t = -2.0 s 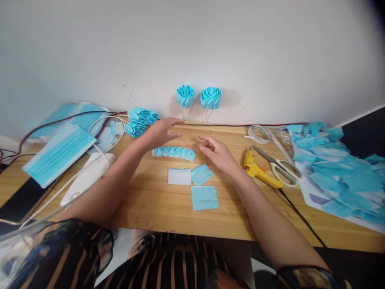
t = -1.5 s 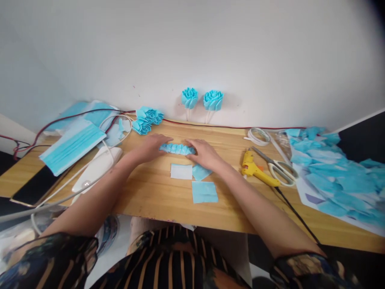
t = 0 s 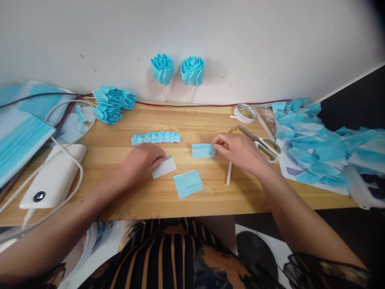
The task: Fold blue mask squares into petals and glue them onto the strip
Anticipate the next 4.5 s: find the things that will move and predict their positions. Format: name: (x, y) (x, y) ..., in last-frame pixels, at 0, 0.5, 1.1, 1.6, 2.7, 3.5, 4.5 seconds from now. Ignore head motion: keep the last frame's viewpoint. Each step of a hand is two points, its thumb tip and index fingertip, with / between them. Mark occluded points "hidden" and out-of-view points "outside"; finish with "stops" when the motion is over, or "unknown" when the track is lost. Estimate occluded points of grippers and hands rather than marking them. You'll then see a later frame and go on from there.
left hand: (163, 156)/(163, 161) (168, 164)/(173, 156) (192, 205)/(195, 199) (191, 204)/(193, 199) (193, 207)/(197, 204) (178, 169)/(175, 176) (117, 222)/(110, 244)
right hand: (216, 145)/(214, 147) (203, 167)/(201, 171) (205, 171)/(205, 173) (207, 170)/(208, 172) (214, 167)/(213, 174) (206, 170)/(198, 174) (218, 168)/(210, 163)

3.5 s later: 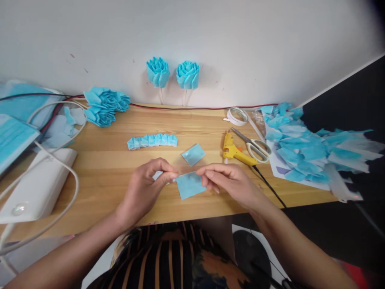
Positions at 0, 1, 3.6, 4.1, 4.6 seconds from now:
left hand: (176, 172)/(173, 179) (111, 231)/(104, 255) unknown
right hand: (204, 172)/(196, 176) (215, 170)/(207, 165) (220, 161)/(215, 155) (221, 159)/(216, 166) (201, 149)/(195, 143)

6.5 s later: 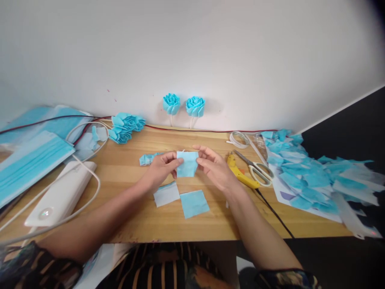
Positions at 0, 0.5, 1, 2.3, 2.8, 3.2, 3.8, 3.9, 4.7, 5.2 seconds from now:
small blue mask square: (187, 164) (184, 163) (187, 162) (185, 157) (188, 162) (187, 163) (191, 159) (190, 160) (183, 157) (179, 152)
left hand: (188, 159)/(181, 166) (184, 157)/(183, 162) (185, 158)/(182, 166) (181, 154)/(178, 158) (184, 160)/(181, 163) (185, 159)/(186, 160) (189, 169)/(188, 170) (188, 169)/(187, 170) (183, 157)/(179, 163) (178, 152)/(178, 156)
right hand: (196, 159)/(193, 148) (199, 156)/(188, 151) (193, 165)/(188, 160) (193, 166)/(182, 164) (198, 158)/(195, 146) (195, 160)/(195, 162) (200, 156)/(199, 159) (199, 157)/(198, 160) (203, 154)/(201, 145) (190, 164)/(193, 157)

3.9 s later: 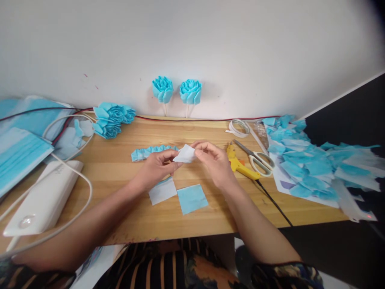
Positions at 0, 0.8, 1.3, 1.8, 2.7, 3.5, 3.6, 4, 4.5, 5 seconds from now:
small blue mask square: (185, 154) (178, 151) (172, 146) (172, 145) (173, 151) stops
left hand: (184, 164)/(183, 165) (178, 152)/(173, 158) (171, 146)/(172, 150) (170, 145)/(173, 144) (176, 150)/(178, 151) (177, 151)/(179, 155) stops
right hand: (195, 150)/(195, 154) (200, 147)/(197, 137) (186, 158)/(189, 150) (194, 156)/(192, 146) (187, 160)/(185, 155) (188, 157)/(185, 157) (190, 157)/(187, 157) (186, 158)/(185, 159) (189, 156)/(187, 158) (185, 160)/(185, 155)

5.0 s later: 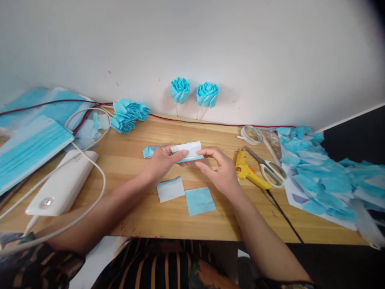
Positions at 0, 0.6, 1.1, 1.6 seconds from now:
left hand: (190, 152)/(192, 156) (193, 157)/(192, 154) (193, 159)/(192, 156) (192, 159)/(191, 144)
right hand: (197, 162)/(197, 156) (197, 161)/(196, 161) (199, 159)/(200, 158) (201, 158)/(201, 146)

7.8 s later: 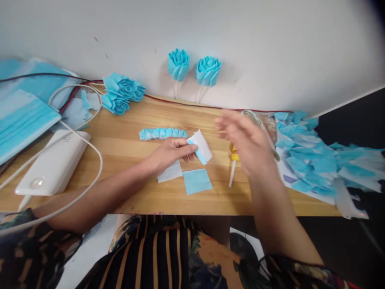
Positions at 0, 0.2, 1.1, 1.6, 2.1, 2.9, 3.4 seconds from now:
small blue mask square: (200, 147) (199, 146) (197, 140) (195, 136) (197, 134) (188, 129) (190, 134)
left hand: (200, 148)/(195, 157) (200, 146)/(194, 155) (197, 140)/(191, 151) (196, 138)/(191, 148) (186, 122)/(190, 127) (188, 128)/(187, 136) (193, 132)/(188, 140)
right hand: (219, 128)/(212, 117) (204, 129)/(195, 126) (206, 133)/(199, 120) (194, 148)/(197, 117) (195, 147)/(198, 117) (206, 139)/(205, 116) (199, 142)/(192, 144)

